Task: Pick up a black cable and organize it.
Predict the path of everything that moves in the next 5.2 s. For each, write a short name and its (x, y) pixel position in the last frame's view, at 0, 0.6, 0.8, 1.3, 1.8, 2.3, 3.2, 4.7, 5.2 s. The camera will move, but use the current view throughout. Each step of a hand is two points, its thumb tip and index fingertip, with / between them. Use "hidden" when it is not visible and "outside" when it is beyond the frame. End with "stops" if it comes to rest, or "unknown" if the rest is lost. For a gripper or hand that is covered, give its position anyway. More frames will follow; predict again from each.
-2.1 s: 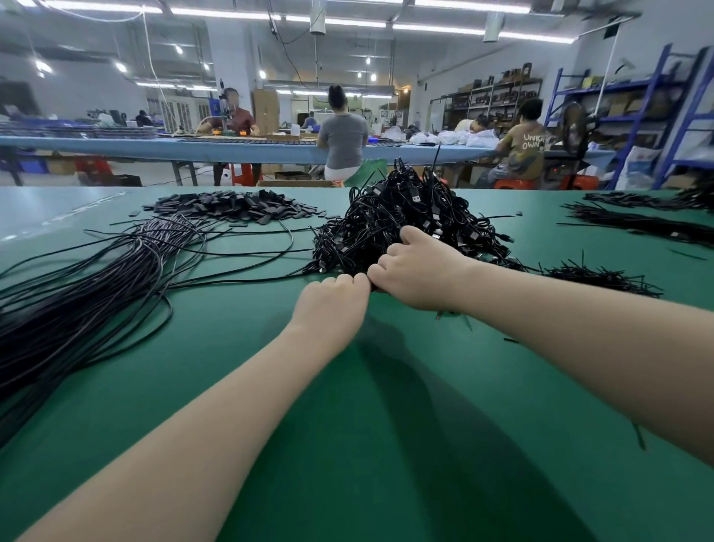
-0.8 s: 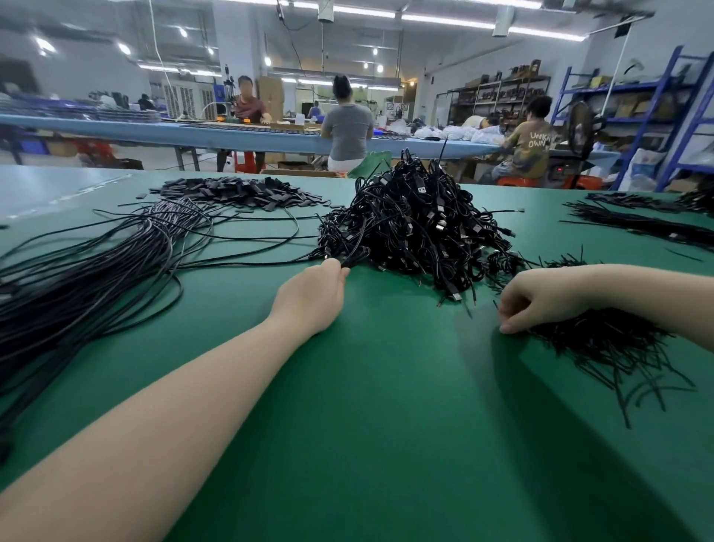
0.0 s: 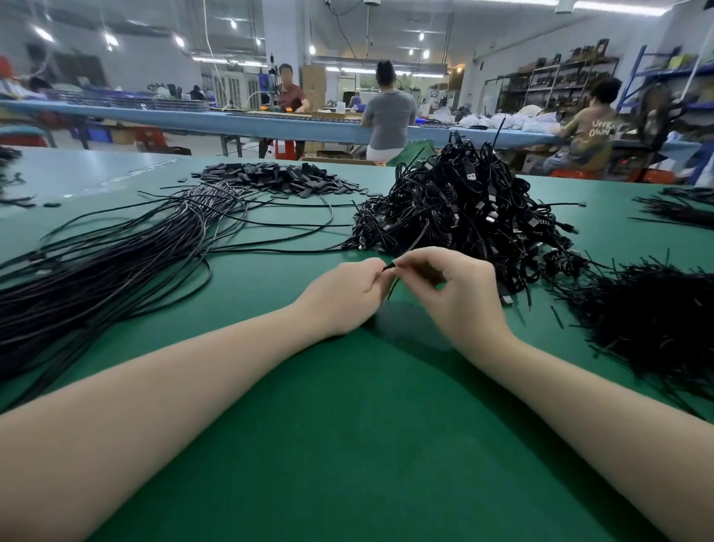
black USB cable: (388, 266) (438, 305) (457, 317) (387, 247) (391, 248) (402, 261) (403, 276) (407, 275) (388, 272)
left hand: (394, 266)/(376, 287) (413, 299)/(396, 293) (433, 306)/(407, 302) (394, 247)/(393, 252) (390, 247)/(390, 255) (395, 252)/(397, 272) (382, 280)/(411, 255) (388, 272)/(418, 255) (399, 251)/(387, 232)
right hand: (401, 263)/(399, 257) (412, 279)/(416, 281) (425, 293)/(440, 303) (404, 256)/(404, 262) (394, 259)/(392, 266) (402, 271)/(404, 277) (418, 267)/(413, 267) (427, 263)/(424, 261) (426, 256)/(418, 256)

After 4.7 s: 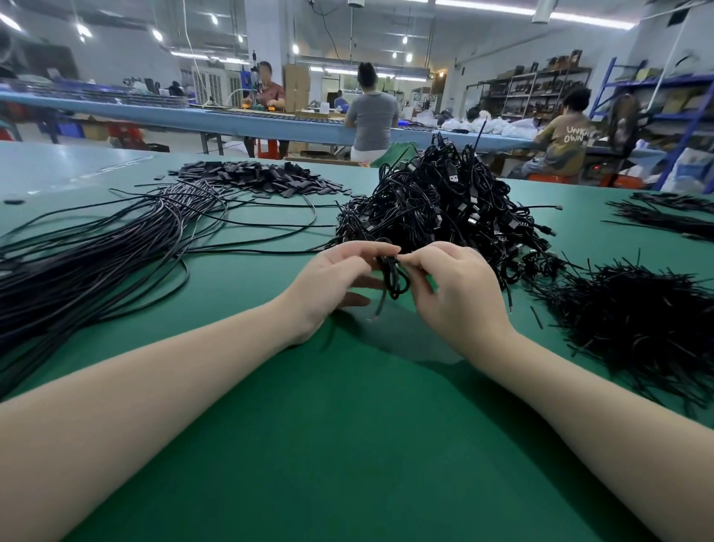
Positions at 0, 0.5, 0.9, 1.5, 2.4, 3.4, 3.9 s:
black USB cable: (392, 276) (372, 273) (399, 277) (385, 277) (396, 273) (393, 274) (378, 273)
left hand: (372, 273)/(402, 256) (383, 252)/(371, 232) (387, 290)/(396, 259) (385, 277)/(392, 255) (380, 281)/(391, 256) (368, 273)/(399, 245) (370, 252)/(377, 262)
right hand: (411, 264)/(408, 262) (410, 257)/(402, 257) (413, 259)/(407, 260) (401, 268)/(392, 264) (417, 270)/(403, 262) (412, 258)/(409, 262) (407, 249)/(408, 266)

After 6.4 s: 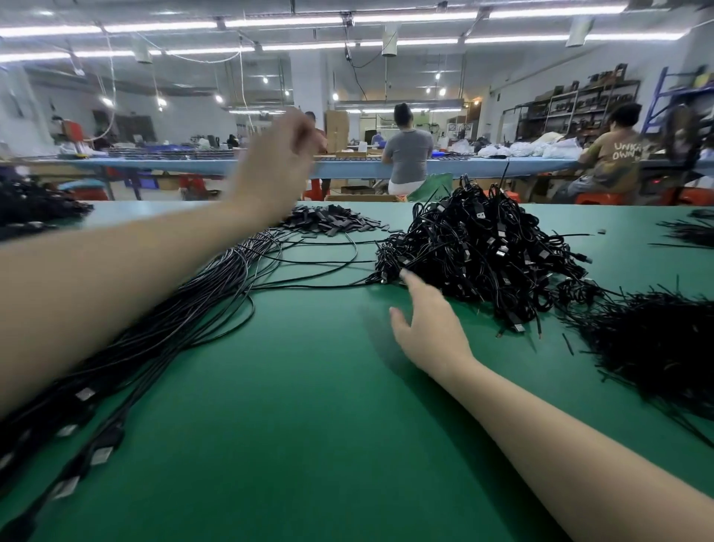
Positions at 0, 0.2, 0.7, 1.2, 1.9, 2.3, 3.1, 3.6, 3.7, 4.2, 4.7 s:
black USB cable: hidden (388, 352) (432, 265) (342, 275) (361, 302) (340, 260) (342, 220) (377, 255) (372, 254) (385, 282) (393, 286)
left hand: (321, 139)/(313, 145) (438, 258)/(431, 267) (386, 277)/(382, 281) (312, 195)/(313, 210) (384, 286)/(391, 323) (336, 182)/(344, 187) (336, 168)/(365, 170) (379, 221)/(405, 231) (367, 216)/(392, 221) (385, 242)/(394, 256) (389, 251)/(400, 264)
right hand: (393, 306)/(401, 268) (425, 277)/(423, 244) (484, 282)/(477, 270) (364, 319)/(360, 327) (393, 282)/(400, 306) (379, 303)/(369, 309) (373, 300)/(362, 310) (390, 276)/(381, 288) (389, 283)/(378, 296) (405, 272)/(387, 292) (370, 290)/(384, 308)

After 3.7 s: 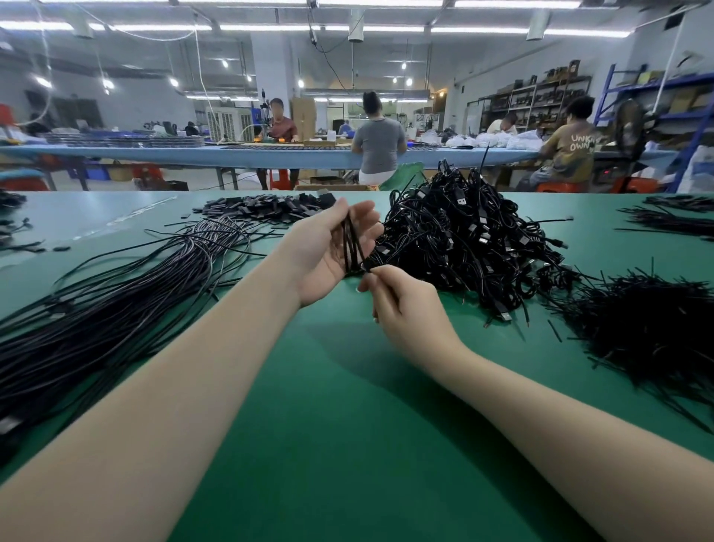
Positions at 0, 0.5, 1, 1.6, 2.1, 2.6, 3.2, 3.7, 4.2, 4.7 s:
black USB cable: (353, 244) (368, 275) (376, 279) (376, 273) (375, 278) (387, 294) (416, 291) (399, 290) (388, 274) (382, 279)
left hand: (345, 201)/(373, 207) (366, 230)/(377, 246) (370, 241)/(383, 254) (381, 249)/(399, 263) (374, 250)/(392, 265) (367, 293)/(390, 266) (400, 295)/(386, 313) (382, 292)/(374, 313) (372, 279)/(370, 304) (383, 285)/(377, 307)
right hand: (372, 276)/(360, 290) (389, 263)/(370, 285) (351, 285)/(367, 303) (372, 289)/(376, 301) (365, 289)/(378, 301) (387, 295)/(397, 304) (469, 274)/(456, 239) (607, 300)/(621, 289) (557, 241)/(562, 249) (389, 267)/(388, 270)

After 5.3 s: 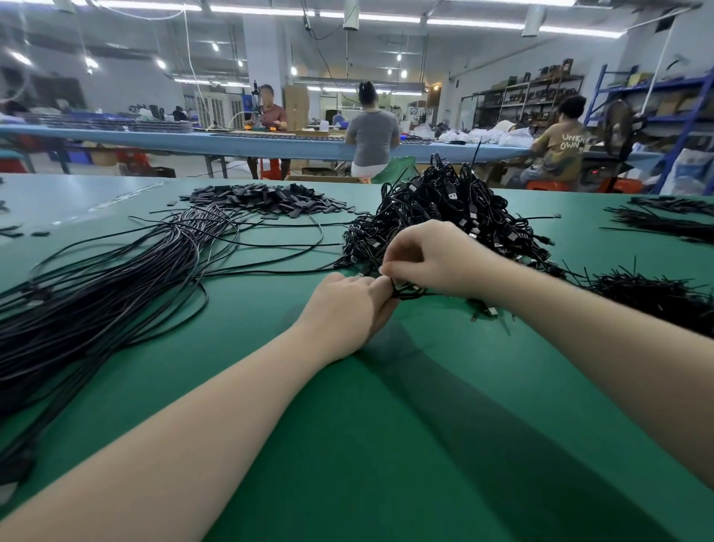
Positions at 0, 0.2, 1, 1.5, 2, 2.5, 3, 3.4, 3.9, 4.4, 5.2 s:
black USB cable: (406, 291) (426, 295) (413, 269) (382, 258) (384, 257) (382, 270) (373, 283) (382, 283) (380, 282) (378, 277) (371, 291)
left hand: (397, 293)/(384, 291) (409, 300)/(392, 304) (404, 278)/(394, 290) (373, 259)/(377, 273) (375, 261)/(379, 279) (376, 263)/(378, 273) (379, 263)/(355, 285) (368, 286)/(397, 265) (383, 263)/(380, 266) (369, 271)/(385, 262) (373, 271)/(366, 266)
right hand: (380, 267)/(383, 271) (401, 275)/(408, 285) (410, 277)/(403, 281) (384, 268)/(379, 274) (383, 277)/(380, 277) (392, 272)/(390, 278) (391, 280)/(394, 285) (402, 278)/(402, 284) (394, 279)/(395, 286) (393, 281)/(392, 283) (386, 275)/(389, 285)

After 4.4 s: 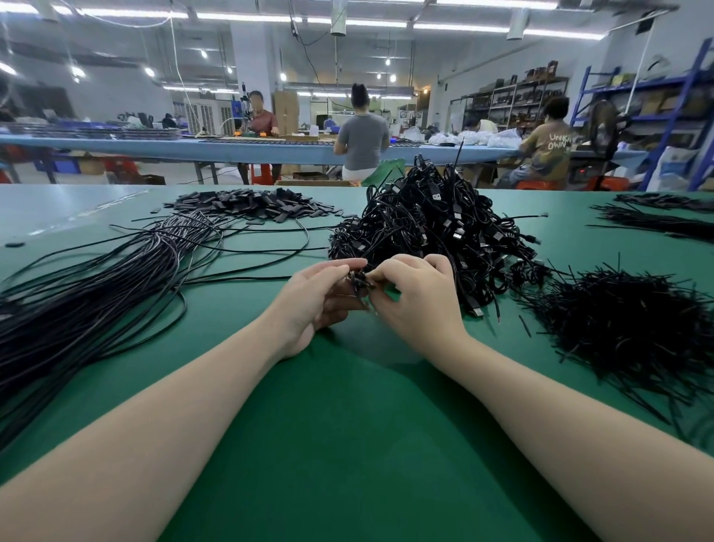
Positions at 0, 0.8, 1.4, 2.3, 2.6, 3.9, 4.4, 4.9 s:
black USB cable: (359, 280) (352, 295) (363, 289) (365, 296) (336, 286) hidden hidden hidden
left hand: (350, 275)/(366, 265) (355, 275)/(347, 270) (364, 274)/(363, 279) (361, 268)/(366, 279) (351, 274)/(357, 260) unknown
right hand: (374, 284)/(374, 286) (367, 278)/(370, 288) (377, 274)/(377, 285) (376, 271)/(375, 281) (372, 269)/(368, 282) (352, 310)/(350, 307) (355, 312)/(352, 307) (363, 290)/(381, 240)

